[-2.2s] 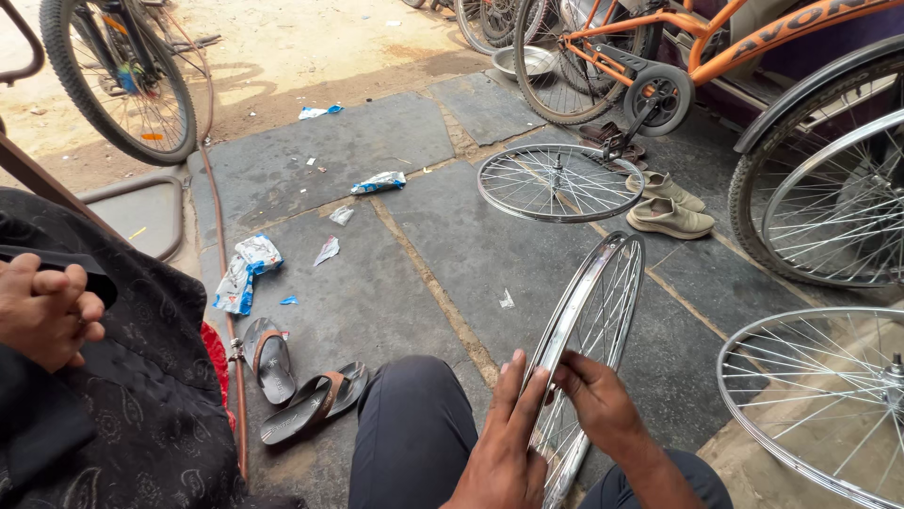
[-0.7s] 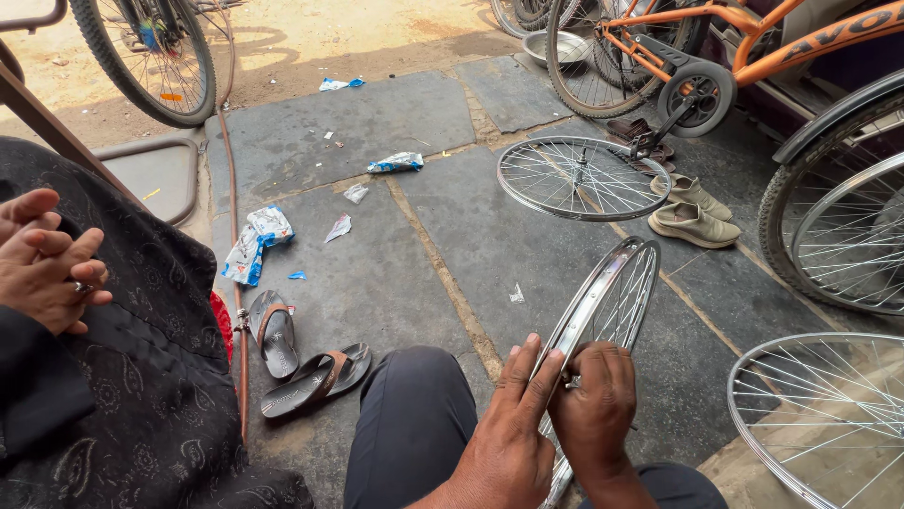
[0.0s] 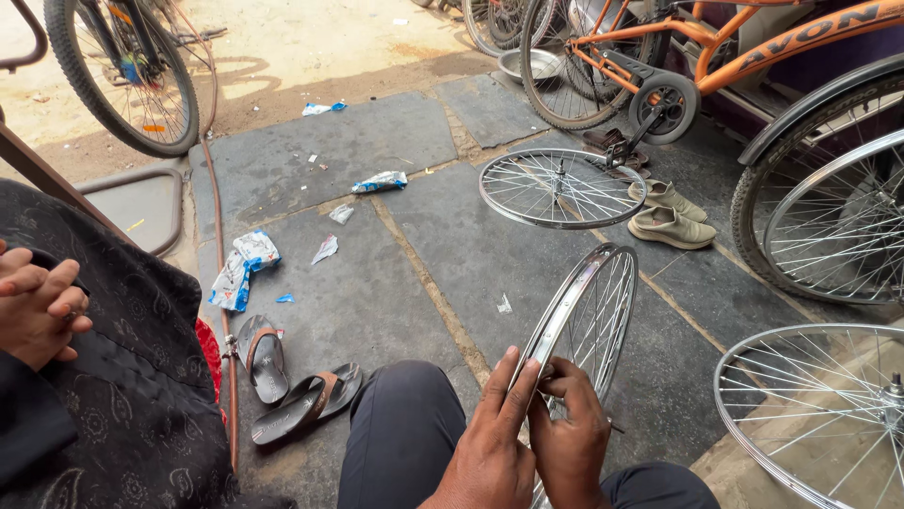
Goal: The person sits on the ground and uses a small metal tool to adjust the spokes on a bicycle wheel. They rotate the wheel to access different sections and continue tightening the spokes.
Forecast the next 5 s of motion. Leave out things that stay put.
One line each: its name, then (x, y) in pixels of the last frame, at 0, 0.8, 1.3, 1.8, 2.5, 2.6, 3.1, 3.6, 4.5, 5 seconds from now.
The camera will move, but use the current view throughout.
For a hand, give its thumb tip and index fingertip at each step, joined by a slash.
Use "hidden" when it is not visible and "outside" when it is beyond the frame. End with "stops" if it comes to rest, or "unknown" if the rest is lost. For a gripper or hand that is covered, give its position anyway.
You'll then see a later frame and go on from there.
chrome spoked bicycle wheel: (579, 342) (579, 362) (585, 348) (581, 342) (578, 337) (574, 340) (582, 341) (579, 339) (575, 359) (562, 345)
small metal spoke wrench: (545, 399) (550, 403) hidden hidden (545, 385) (542, 382) (550, 387) (544, 382) (561, 392) (531, 375)
left hand: (511, 440)/(534, 360) (508, 479)/(532, 400) (511, 446)/(542, 362) (504, 444)/(543, 367) (500, 440)/(527, 364) (500, 441)/(524, 362) (506, 446)/(532, 366) (505, 442)/(535, 366) (505, 472)/(515, 408) (501, 433)/(518, 352)
right hand: (527, 386)/(544, 385) (545, 413)/(550, 394) (549, 365)/(531, 351) (555, 368)/(537, 362) (519, 367)/(537, 368) (522, 378)/(537, 365) (530, 373)/(552, 361) (539, 391)/(522, 362) (560, 392)/(570, 385) (537, 365)/(524, 354)

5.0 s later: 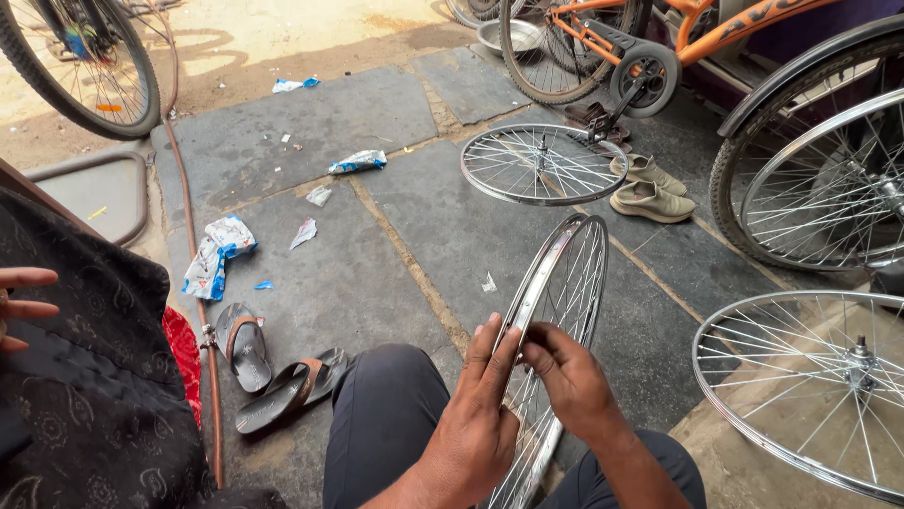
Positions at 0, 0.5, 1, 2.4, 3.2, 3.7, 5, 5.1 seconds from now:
chrome spoked bicycle wheel: (554, 325) (561, 322) (556, 315) (552, 328) (573, 319) (557, 348) (562, 322) (562, 326)
small metal spoke wrench: (523, 356) (536, 363) (525, 362) hidden (542, 360) hidden (546, 373) (541, 378)
left hand: (494, 415)/(510, 334) (501, 413)/(521, 328) (492, 422)/(514, 334) (493, 428)/(514, 335) (495, 431)/(521, 344) (387, 286)/(409, 273) (500, 426)/(528, 349) (499, 426)/(523, 351)
right hand: (529, 346)/(516, 335) (517, 341)/(536, 353) (530, 364)/(520, 348) (530, 370)/(513, 335) (511, 346)/(535, 350) (545, 367)/(525, 343) (525, 368)/(533, 357) (520, 364)/(535, 361)

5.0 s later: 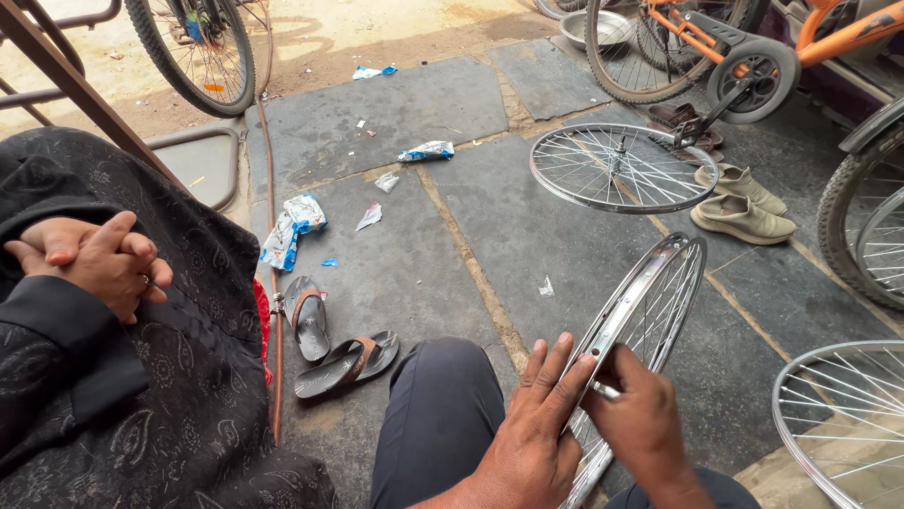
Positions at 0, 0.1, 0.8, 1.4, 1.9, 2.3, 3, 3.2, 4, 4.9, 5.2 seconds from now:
small metal spoke wrench: (605, 390) (599, 394) (624, 396) (601, 378) (586, 376) (594, 370) (600, 386) (610, 386) hidden (601, 382) (602, 372)
left hand: (552, 437)/(591, 363) (551, 437)/(585, 364) (537, 468)/(576, 405) (583, 410)/(576, 330) (593, 448)/(571, 365) (540, 437)/(577, 365) (538, 438)/(571, 372) (541, 451)/(560, 384) (555, 424)/(589, 348) (547, 427)/(583, 346) (541, 432)/(562, 360)
right hand: (583, 382)/(592, 371) (577, 376)/(594, 375) (606, 366)/(616, 356) (612, 365)/(597, 349) (569, 382)/(594, 372) (578, 368)/(605, 350) (572, 361)/(594, 358) (577, 379)/(585, 363) (600, 363)/(576, 349) (572, 379)/(573, 369) (580, 380)/(594, 370)

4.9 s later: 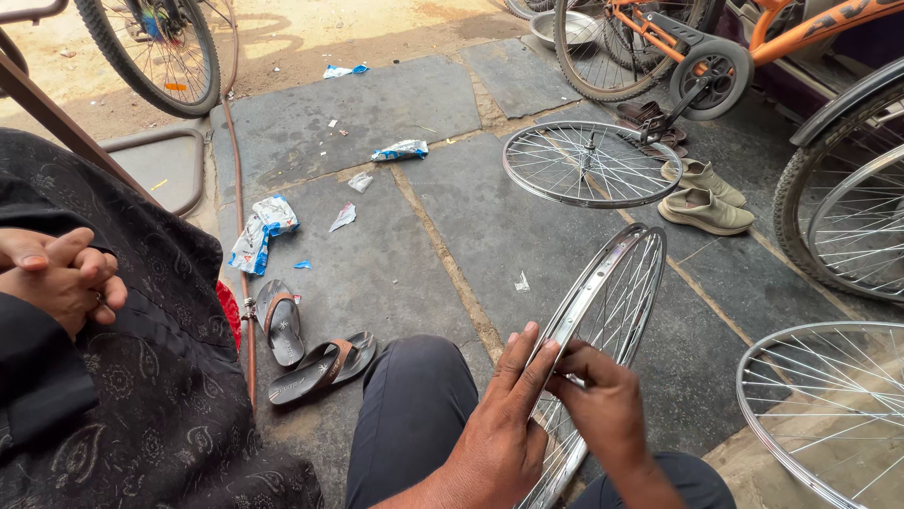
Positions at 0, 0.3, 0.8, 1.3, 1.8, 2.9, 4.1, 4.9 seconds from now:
chrome spoked bicycle wheel: (596, 332) (590, 327) (605, 349) (607, 349) (604, 336) (621, 343) (613, 346) (607, 349)
left hand: (521, 427)/(553, 345) (515, 432)/(534, 359) (520, 458)/(548, 385) (528, 446)/(556, 364) (529, 445)/(536, 362) (541, 445)/(575, 365) (530, 448)/(543, 356) (532, 459)/(543, 392)
right hand: (545, 377)/(547, 367) (553, 378)/(566, 367) (561, 374)/(544, 374) (556, 367)/(573, 375) (568, 393)/(558, 367) (589, 368)/(571, 346) (544, 372)/(537, 348) (560, 382)/(573, 364)

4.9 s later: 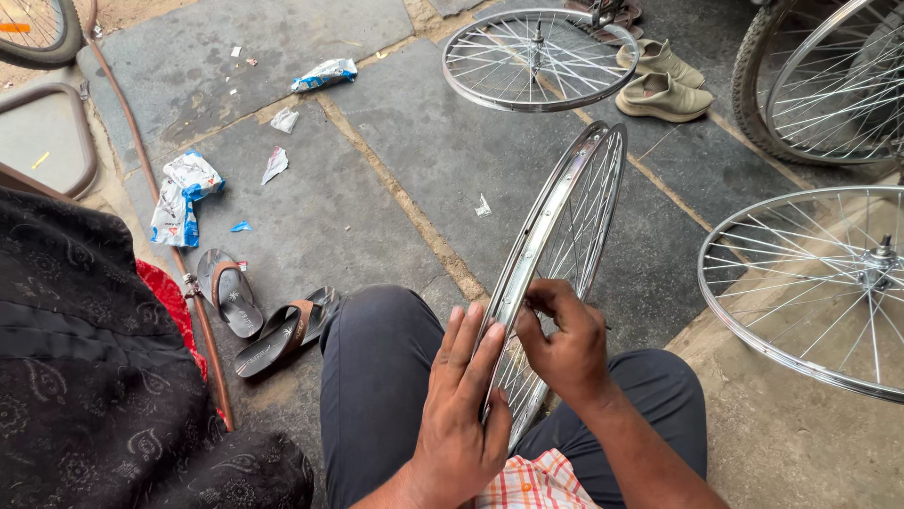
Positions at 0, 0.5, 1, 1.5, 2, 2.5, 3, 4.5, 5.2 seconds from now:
chrome spoked bicycle wheel: (558, 266) (556, 264) (547, 241) (541, 249) (553, 257) (550, 257) (553, 258) (549, 257) (547, 244)
small metal spoke wrench: (538, 312) (521, 324) (533, 288) (512, 288) (523, 285) (550, 255) (528, 274) (562, 296) (539, 289)
left hand: (492, 389)/(494, 323) (488, 385)/(503, 310) (480, 359)/(502, 276) (479, 365)/(496, 279) (488, 378)/(489, 300) (493, 374)/(504, 288) (489, 372)/(506, 281) (484, 392)/(499, 318) (493, 362)/(512, 267)
right hand: (515, 307)/(527, 287) (520, 301)/(505, 302) (508, 296)/(517, 273) (510, 297)/(500, 277) (501, 304)/(514, 293) (532, 271)/(553, 270) (528, 281)/(525, 264) (553, 283)/(565, 279) (515, 294)/(529, 264)

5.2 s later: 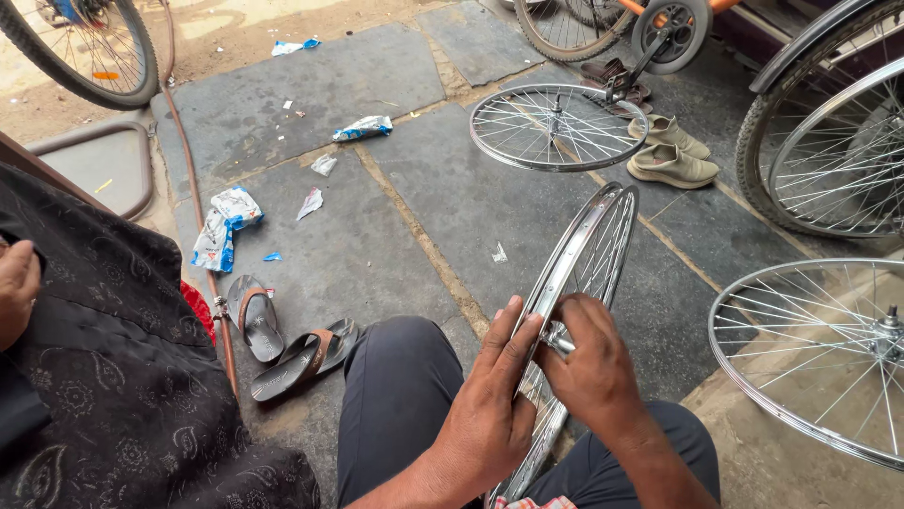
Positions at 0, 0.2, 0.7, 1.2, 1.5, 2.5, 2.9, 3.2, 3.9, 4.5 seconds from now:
chrome spoked bicycle wheel: (568, 297) (574, 301) (570, 304) (560, 325) (570, 338) (576, 303) (575, 305) (576, 300) (578, 307) (568, 314)
small metal spoke wrench: (558, 339) (547, 349) (540, 352) (543, 348) (536, 378) (549, 353) (548, 354) (547, 356) (545, 358) (546, 344)
left hand: (512, 406)/(535, 315) (513, 404)/(535, 319) (504, 411)/(533, 324) (487, 432)/(500, 367) (495, 443)/(514, 378) (503, 406)/(531, 334) (504, 401)/(536, 334) (501, 410)/(533, 335) (497, 415)/(534, 342) (493, 424)/(509, 378)
right hand: (535, 342)/(549, 315) (530, 326)/(549, 338) (543, 353)/(533, 335) (531, 374)/(549, 365) (529, 385)/(539, 368) (530, 334)/(544, 336) (535, 359)/(528, 337) (520, 339)/(518, 319) (527, 346)/(547, 338) (535, 341)/(539, 325)

